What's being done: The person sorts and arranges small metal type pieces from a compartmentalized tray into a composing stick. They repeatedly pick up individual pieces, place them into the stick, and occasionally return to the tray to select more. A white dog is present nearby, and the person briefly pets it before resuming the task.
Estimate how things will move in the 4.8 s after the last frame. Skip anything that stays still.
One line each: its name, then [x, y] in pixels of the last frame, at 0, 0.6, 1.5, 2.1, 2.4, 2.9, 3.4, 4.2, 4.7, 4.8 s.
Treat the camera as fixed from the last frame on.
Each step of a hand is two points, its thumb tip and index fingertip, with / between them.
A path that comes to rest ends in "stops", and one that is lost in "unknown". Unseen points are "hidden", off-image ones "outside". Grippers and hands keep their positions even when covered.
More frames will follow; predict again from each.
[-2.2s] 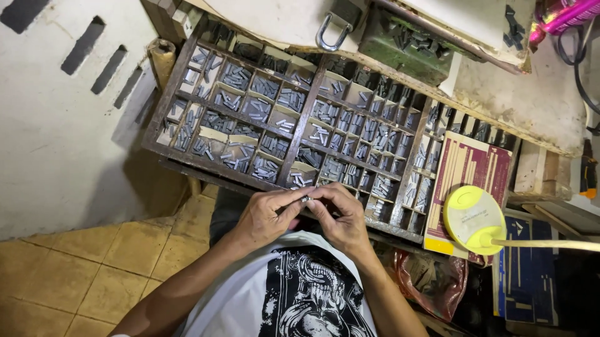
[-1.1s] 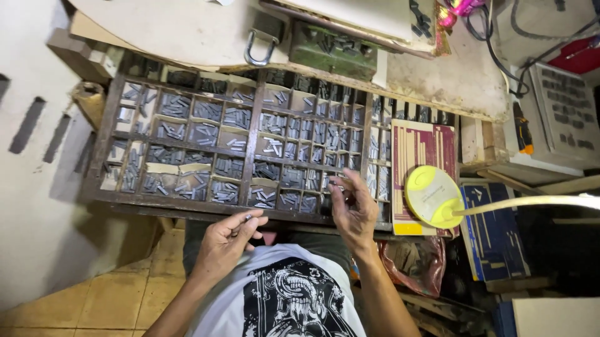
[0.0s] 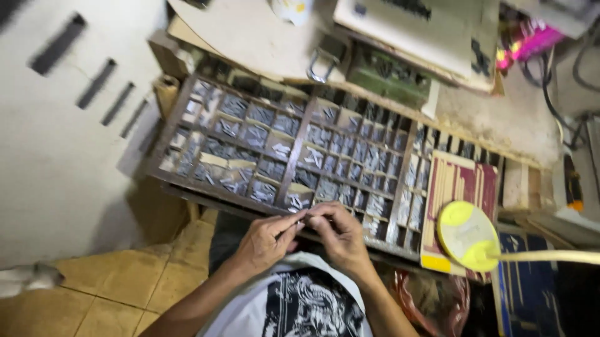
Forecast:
small bunch of metal type pieces: [301, 223] [281, 210] [273, 198] hidden hidden hidden hidden hidden hidden hidden
short block of metal type pieces: [360, 9] [360, 9] [360, 9] [360, 9] [360, 9] [360, 9] [361, 13] [323, 212] [323, 225] [322, 225]
left hand: [299, 228]/[308, 213] [281, 216]/[288, 200] [273, 201]/[278, 184] [284, 233]/[281, 237] [283, 231]/[282, 236] [284, 220]/[287, 227] [299, 237]/[303, 241] [313, 223]/[324, 208] [316, 227]/[328, 218] [316, 227]/[328, 218]
right hand: [308, 215]/[306, 210] [274, 94]/[272, 95] [280, 169]/[272, 167] [251, 190]/[250, 184] [279, 167]/[280, 154] [367, 19]/[365, 22] [364, 24]/[363, 29] [313, 221]/[317, 214] [321, 231]/[325, 218] [321, 231]/[324, 219]

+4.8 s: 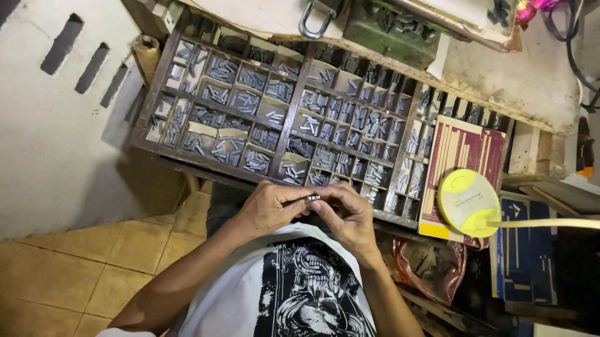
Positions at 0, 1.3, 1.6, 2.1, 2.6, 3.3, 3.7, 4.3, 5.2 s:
short block of metal type pieces: [313, 198] [234, 189] [242, 168] [272, 177] [282, 179] [239, 172] [249, 168] hidden hidden
left hand: [307, 199]/[320, 190] [240, 188]/[254, 185] [244, 174]/[255, 162] [272, 181]/[281, 164] [273, 194]/[281, 178] [244, 177]/[253, 160] [250, 172]/[257, 152] [268, 194]/[271, 167] [99, 265]/[89, 262]
right hand: [313, 203]/[316, 191] [227, 54]/[228, 50] [294, 68]/[293, 67] [279, 186]/[276, 175] [293, 168]/[291, 169] [261, 52]/[259, 57] [264, 108]/[263, 106] [271, 173]/[269, 170] [365, 148]/[365, 146]

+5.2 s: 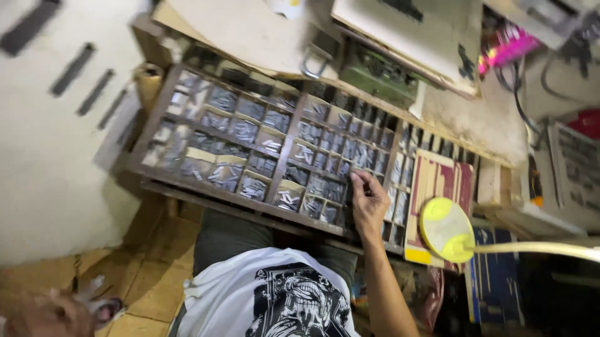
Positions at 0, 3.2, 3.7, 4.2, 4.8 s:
left hand: [73, 299]/[61, 296] [80, 269]/outside [200, 238]/[158, 215] [213, 252]/[195, 224] [217, 243]/[209, 222]

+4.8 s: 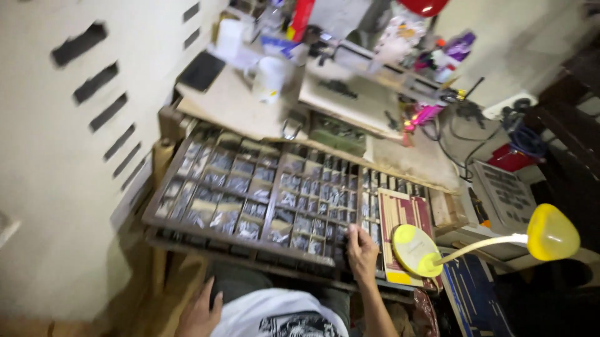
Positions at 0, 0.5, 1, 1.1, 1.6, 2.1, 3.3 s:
long row of metal type pieces: [337, 88] [337, 88] [337, 88] [337, 88] [337, 88] [346, 87] [351, 108]
right hand: [354, 230]/[347, 231] [360, 229]/[354, 224] [381, 181]/[377, 179] [390, 153]/[389, 148] [370, 105]/[368, 102] [369, 106]/[359, 91] [370, 103]/[359, 101]

